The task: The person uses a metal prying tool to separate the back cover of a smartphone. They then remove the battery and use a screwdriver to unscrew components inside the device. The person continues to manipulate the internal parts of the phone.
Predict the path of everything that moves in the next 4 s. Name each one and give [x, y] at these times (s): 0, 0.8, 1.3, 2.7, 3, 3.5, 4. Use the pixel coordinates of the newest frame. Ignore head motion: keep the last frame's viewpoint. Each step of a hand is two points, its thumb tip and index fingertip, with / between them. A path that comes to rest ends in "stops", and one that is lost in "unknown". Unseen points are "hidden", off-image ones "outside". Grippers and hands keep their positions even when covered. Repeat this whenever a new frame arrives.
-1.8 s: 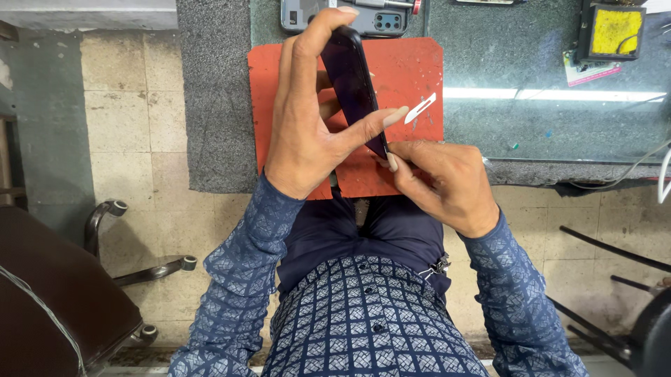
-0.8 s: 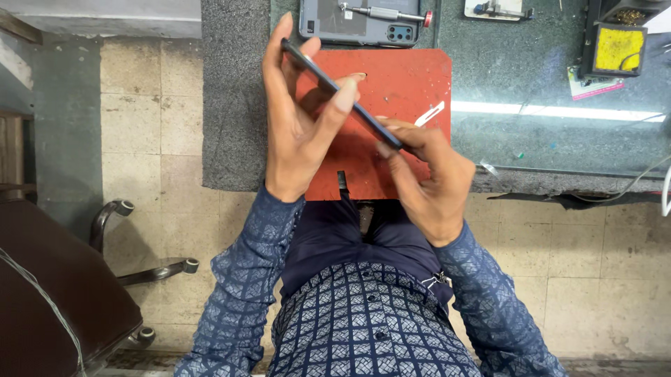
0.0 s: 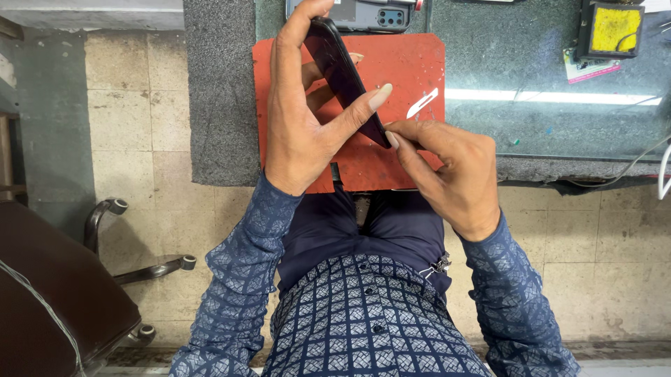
black smartphone: [347, 82] [327, 90] [325, 88] [323, 93] [324, 93] [331, 98] [332, 92]
dark phone back cover frame: [355, 80] [329, 89] [327, 87] [325, 91] [325, 91] [333, 97] [334, 90]
metal scalpel blade: [423, 103] [428, 113] [403, 133] hidden hidden [379, 139] [402, 103]
left hand: [386, 96]/[321, 17] [344, 86]/[269, 26] [342, 86]/[266, 27] [348, 94]/[271, 38] [350, 97]/[274, 40] [358, 107]/[283, 38] [358, 93]/[277, 29]
right hand: [397, 139]/[393, 126] [447, 109]/[441, 102] [413, 140]/[407, 136] [386, 144]/[388, 139] [387, 146]/[389, 139] [388, 147]/[387, 139] [408, 101]/[408, 96]

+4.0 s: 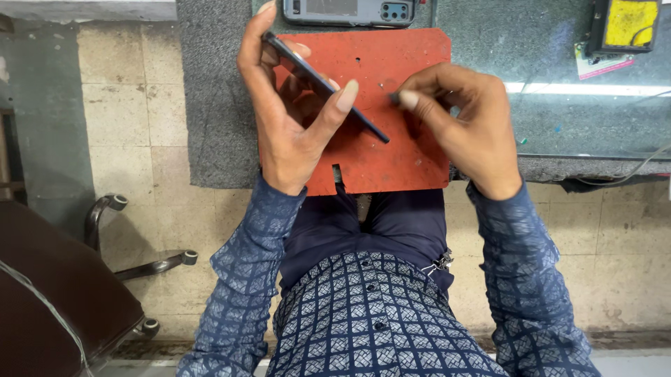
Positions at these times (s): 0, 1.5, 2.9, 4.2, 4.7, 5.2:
black smartphone: [324, 88] [327, 59] [291, 65] [320, 72] [323, 72] [326, 75]
dark phone back cover frame: [326, 86] [353, 55] [299, 54] [338, 68] [342, 70] [345, 72]
metal scalpel blade: [396, 98] [403, 85] stops
left hand: [351, 89]/[264, 23] [364, 49]/outside [305, 41]/[230, 8] [353, 56]/[288, 12] [357, 58]/[294, 13] [360, 62]/[302, 15]
right hand: [403, 96]/[403, 91] [386, 111]/[375, 93] outside [378, 134]/[379, 125] stops

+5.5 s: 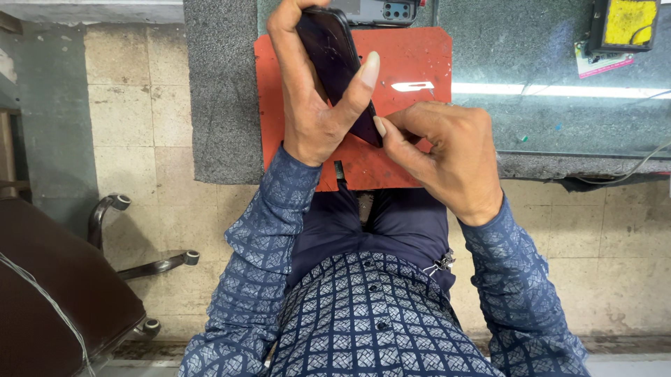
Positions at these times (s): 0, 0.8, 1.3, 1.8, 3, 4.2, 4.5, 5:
black smartphone: [338, 75] [320, 69] [325, 69] [324, 73] [320, 73] [320, 82] stops
dark phone back cover frame: [358, 72] [332, 59] [335, 59] [333, 60] [331, 59] [331, 70] [328, 70] [332, 66]
metal scalpel blade: [413, 86] [410, 90] [423, 90] [395, 113] [406, 122] [408, 132] [414, 119] [424, 98]
left hand: [372, 62]/[316, 12] [346, 47]/[277, 12] [348, 48]/[280, 17] [349, 50]/[279, 20] [349, 49]/[277, 23] [350, 65]/[275, 43] [343, 60]/[273, 39] [343, 59]/[275, 32]
right hand: [382, 130]/[388, 127] [413, 94]/[429, 83] [421, 95]/[429, 84] [404, 122]/[403, 109] [395, 122]/[393, 108] [392, 126]/[394, 112] [398, 126]/[401, 116] [404, 106]/[400, 96]

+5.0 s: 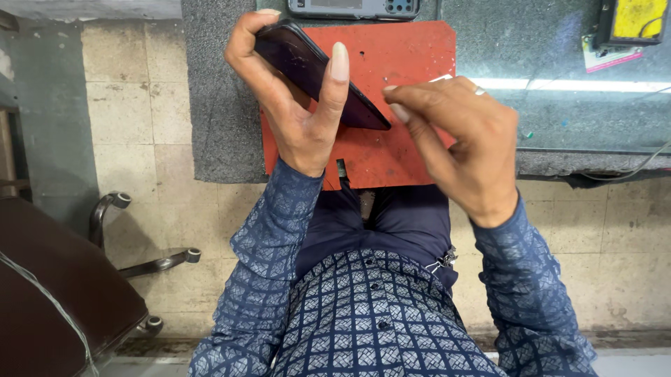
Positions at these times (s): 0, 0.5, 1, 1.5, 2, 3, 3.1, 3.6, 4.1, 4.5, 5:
black smartphone: [319, 76] [319, 82] [326, 86] [341, 92] [361, 107] [396, 124] [399, 128] [400, 128] [390, 85] [327, 89] [349, 83]
dark phone back cover frame: [328, 65] [332, 71] [349, 77] [362, 76] [376, 86] [408, 115] [411, 120] [395, 104] [390, 78] [330, 87] [358, 80]
left hand: [340, 57]/[270, 30] [347, 62]/[280, 31] [339, 83]/[295, 37] [369, 102]/[323, 49] [403, 114]/[346, 62] [424, 143]/[400, 91] [422, 146]/[400, 94] [430, 147]/[378, 68] [403, 124]/[283, 13] [324, 65]/[292, 18] [375, 79]/[330, 29]
right hand: [402, 105]/[397, 95] [385, 125]/[382, 110] [376, 112]/[379, 101] [385, 89]/[379, 66] [405, 97]/[405, 93] [446, 137]/[450, 119] [452, 146]/[447, 116] [413, 112]/[411, 84] [425, 70]/[436, 58] [391, 138]/[394, 132] [402, 152]/[403, 140]

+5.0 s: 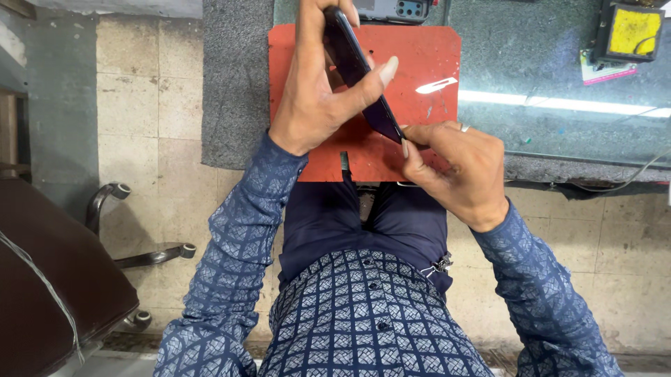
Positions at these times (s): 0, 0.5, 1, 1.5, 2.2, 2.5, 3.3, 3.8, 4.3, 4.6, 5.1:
black smartphone: [362, 75] [380, 92] [400, 96] [409, 98] [443, 120] [433, 129] [363, 71] [350, 72] [355, 76] [357, 81] [354, 93]
dark phone back cover frame: [370, 73] [395, 90] [417, 85] [426, 83] [450, 107] [437, 111] [366, 60] [355, 70] [363, 74] [366, 79] [382, 72]
left hand: [387, 72]/[348, 24] [404, 76]/[381, 44] [405, 108]/[405, 60] [431, 133]/[428, 69] [425, 144]/[457, 76] [435, 149]/[443, 63] [314, 61]/[330, 30] [376, 83]/[306, 8] [393, 98]/[325, 19] [393, 105]/[330, 24] [381, 116]/[306, 32]
right hand: [408, 145]/[410, 133] [407, 130]/[411, 117] [425, 104]/[437, 88] [443, 90]/[455, 84] [478, 125]/[472, 109] [457, 121]/[453, 96] [430, 117]/[431, 95] [401, 140]/[401, 127] [401, 144]/[404, 132] [401, 144]/[406, 130] [414, 130]/[413, 110]

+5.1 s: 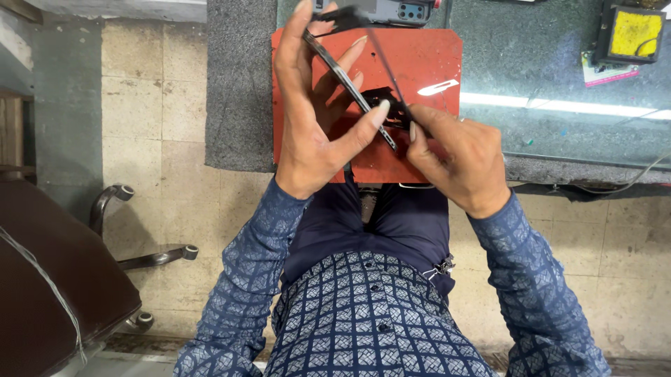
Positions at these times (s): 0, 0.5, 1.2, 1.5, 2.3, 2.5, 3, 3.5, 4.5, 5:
black smartphone: [351, 90] [323, 98] [333, 104] [338, 106] [332, 110] stops
dark phone back cover frame: [380, 68] [332, 89] [336, 99] [340, 104] [341, 89] [343, 78] [342, 73] [342, 72] [334, 54] [327, 9]
left hand: [379, 113]/[301, 27] [347, 117]/[266, 36] [323, 132]/[277, 57] [322, 132]/[297, 77] [279, 102]/[277, 72] [283, 86]/[280, 58] [280, 83]/[284, 54] [284, 81]/[286, 57] [280, 63]/[272, 42] outside/[303, 3]
right hand: [413, 127]/[412, 106] [388, 146]/[390, 123] [379, 140]/[396, 107] [382, 139]/[397, 104] [401, 89]/[395, 74] [398, 83]/[401, 61] [370, 110]/[375, 101] [371, 103]/[369, 96] [434, 90]/[440, 87] [444, 96]/[446, 98]

